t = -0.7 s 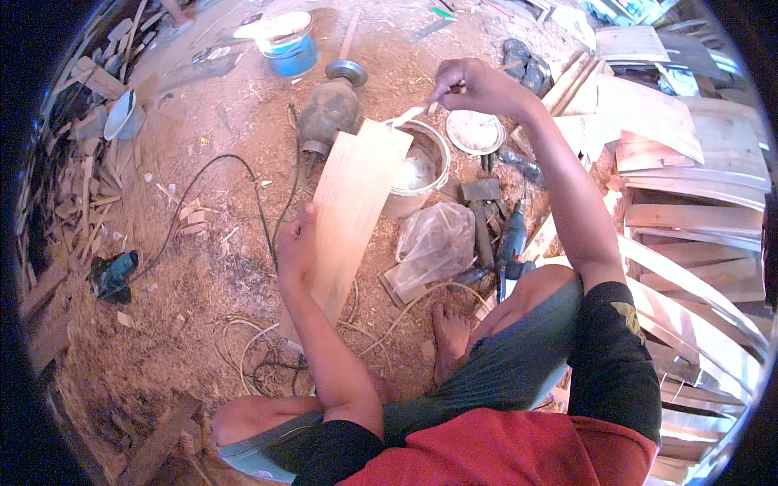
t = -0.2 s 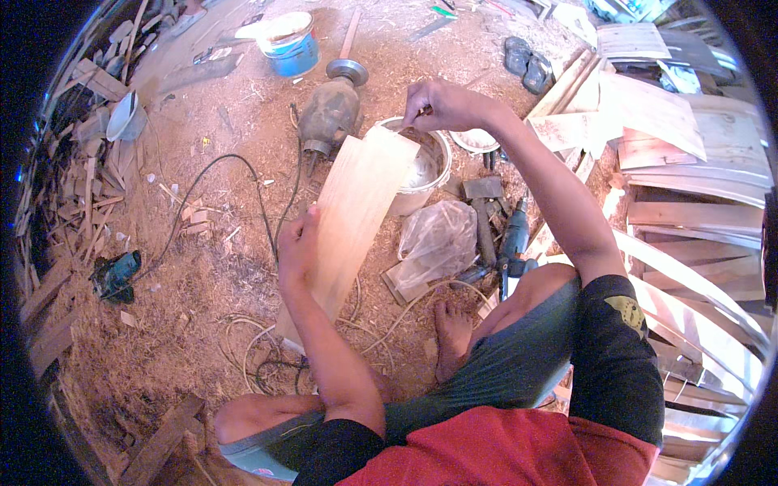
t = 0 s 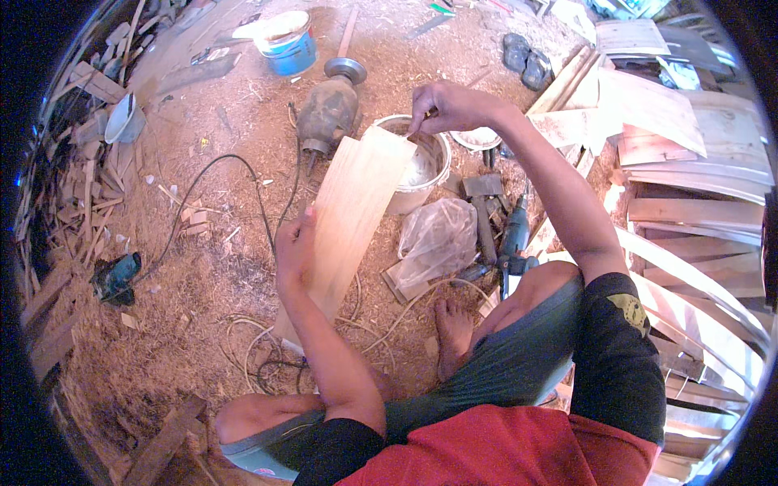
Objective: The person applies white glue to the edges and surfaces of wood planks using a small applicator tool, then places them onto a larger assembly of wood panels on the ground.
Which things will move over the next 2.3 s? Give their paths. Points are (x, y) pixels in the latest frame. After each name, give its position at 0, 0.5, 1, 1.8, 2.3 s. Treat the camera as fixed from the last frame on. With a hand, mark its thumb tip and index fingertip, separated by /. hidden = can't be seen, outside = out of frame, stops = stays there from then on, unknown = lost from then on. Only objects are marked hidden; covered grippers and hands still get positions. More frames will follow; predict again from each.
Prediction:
light wooden plank with tenon end: (348, 228) (300, 221) (261, 246) hidden hidden
small glue applicator stick: (410, 132) (428, 127) (407, 137) hidden hidden
left hand: (309, 211)/(306, 240) (268, 213)/(286, 214) (251, 243)/(265, 208) unknown
right hand: (424, 129)/(412, 128) (453, 119)/(445, 118) (422, 143)/(421, 139) unknown

